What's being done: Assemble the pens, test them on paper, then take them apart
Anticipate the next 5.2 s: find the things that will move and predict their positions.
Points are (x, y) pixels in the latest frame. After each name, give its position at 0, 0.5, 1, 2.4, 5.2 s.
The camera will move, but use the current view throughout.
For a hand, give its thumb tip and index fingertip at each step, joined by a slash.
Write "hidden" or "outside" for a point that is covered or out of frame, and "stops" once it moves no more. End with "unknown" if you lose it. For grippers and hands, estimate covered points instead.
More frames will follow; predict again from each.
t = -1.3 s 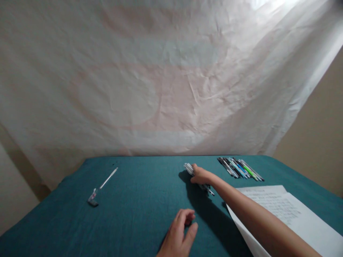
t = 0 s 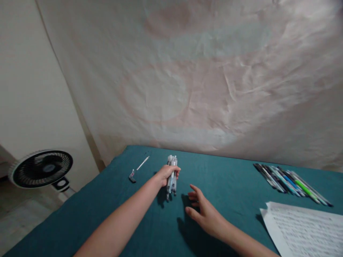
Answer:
bunch of clear and white pens: (172, 176) (149, 163) (149, 163) (154, 164) (154, 167)
bunch of black and coloured pens: (290, 183) (290, 183) (290, 183) (290, 183) (283, 176)
left hand: (180, 170)/(179, 171) (156, 164)/(154, 162) (160, 163)/(152, 159) (167, 178)/(165, 165) (197, 193)/(197, 183)
right hand: (190, 209)/(190, 187) (193, 212)/(189, 198) (194, 212)/(188, 200) (194, 211)/(186, 202) (273, 174)/(283, 169)

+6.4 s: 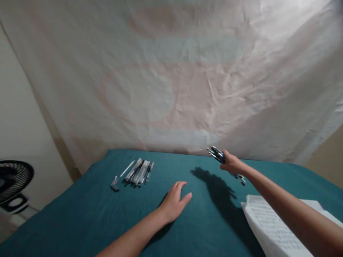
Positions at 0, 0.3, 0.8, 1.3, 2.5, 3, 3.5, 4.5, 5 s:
bunch of black and coloured pens: (226, 163) (185, 191) (170, 190) (144, 165) (146, 175) stops
clear pen with black ends: hidden hidden hidden hidden hidden (146, 168) (178, 197) (146, 168) hidden
left hand: (191, 195)/(190, 184) (186, 177)/(191, 179) (173, 175)/(176, 179) (152, 164)/(149, 160) (157, 175)/(149, 161) (153, 186)/(155, 173) (166, 180)/(167, 169) (146, 174)/(145, 173) (142, 174)/(140, 175)
right hand: (223, 167)/(221, 158) (181, 195)/(179, 184) (171, 205)/(174, 181) (180, 211)/(177, 197) (182, 213)/(177, 203) (182, 213)/(177, 204) (182, 213)/(177, 205) (183, 215)/(177, 207) (183, 216)/(176, 209)

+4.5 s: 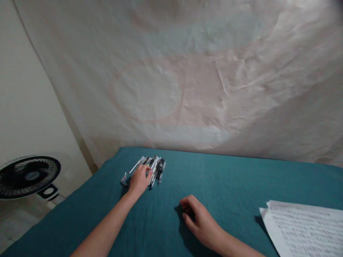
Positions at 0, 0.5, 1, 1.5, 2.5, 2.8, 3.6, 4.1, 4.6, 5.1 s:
clear pen with black ends: (152, 165) hidden hidden hidden hidden (176, 188) (175, 187) (177, 190) (177, 184) (176, 185)
small dark pen cap: hidden hidden hidden hidden hidden hidden hidden hidden (181, 165) (175, 160)
right hand: (188, 217)/(182, 208) (188, 218)/(182, 210) (188, 219)/(181, 211) (187, 218)/(180, 210) (182, 167)/(180, 170) (183, 167)/(179, 172) (183, 168)/(181, 174) (185, 167)/(181, 171) (181, 159)/(182, 160) (176, 158)/(177, 159)

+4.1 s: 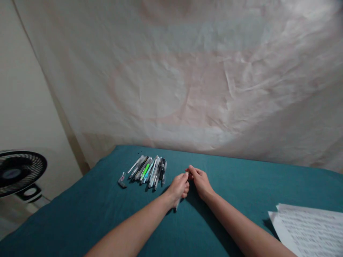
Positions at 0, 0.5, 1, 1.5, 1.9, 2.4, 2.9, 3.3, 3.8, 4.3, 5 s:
clear pen with black ends: (182, 191) (182, 186) (181, 186) (180, 186) (181, 185) (181, 185) (180, 184) (183, 184) stops
small dark pen cap: hidden (186, 165) (179, 160) stops
left hand: (189, 172)/(191, 177) (184, 174)/(186, 175) (182, 172)/(185, 173) (182, 172)/(184, 173) (182, 172)/(185, 172) (181, 171)/(183, 170) (182, 170)/(183, 170) (185, 171)/(186, 172) stops
right hand: (191, 167)/(186, 172) (184, 159)/(185, 160) (178, 157)/(179, 159) (182, 161)/(180, 158) (184, 165)/(181, 163) (183, 162)/(181, 163) (184, 162)/(182, 169) (185, 164)/(184, 168) (186, 164)/(184, 168) (186, 164)/(186, 169) (186, 164)/(183, 167)

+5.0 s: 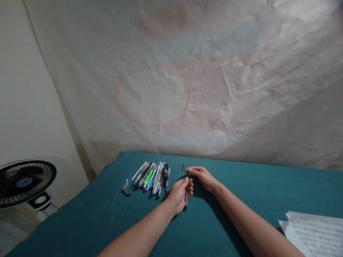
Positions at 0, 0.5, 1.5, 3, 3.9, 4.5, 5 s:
left hand: (188, 178)/(192, 180) (188, 177)/(192, 180) (190, 179)/(194, 183) (181, 176)/(184, 177) stops
right hand: (190, 170)/(187, 172) (189, 170)/(188, 174) (194, 164)/(191, 163) (184, 170)/(184, 170) (185, 169)/(182, 166) stops

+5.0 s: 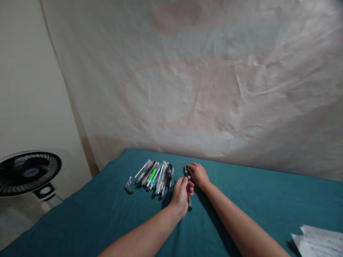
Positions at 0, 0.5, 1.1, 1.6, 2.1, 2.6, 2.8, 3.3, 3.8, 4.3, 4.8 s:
clear pen with black ends: (188, 192) (188, 192) (188, 192) (188, 192) (189, 192) (193, 196) (195, 198) (194, 195) (191, 195) (189, 190) (187, 179)
thin pen ink refill: hidden hidden hidden hidden hidden (196, 171) (203, 170) (187, 176) (182, 177) stops
left hand: (187, 178)/(190, 178) (187, 178)/(190, 178) (188, 178)/(190, 179) (188, 177)/(191, 178) (188, 177)/(191, 178) (195, 181)/(197, 184) (199, 184)/(199, 187) (200, 184)/(200, 187) (192, 180)/(195, 182) (189, 178)/(192, 182) (208, 193)/(208, 196)
right hand: (190, 169)/(186, 167) (188, 170)/(187, 164) (189, 172)/(190, 169) (188, 172)/(188, 173) (190, 165)/(188, 170) (198, 159)/(195, 162) (209, 154)/(206, 157) (193, 164)/(193, 166) (190, 169)/(189, 167) (190, 170)/(191, 176) (192, 166)/(192, 173)

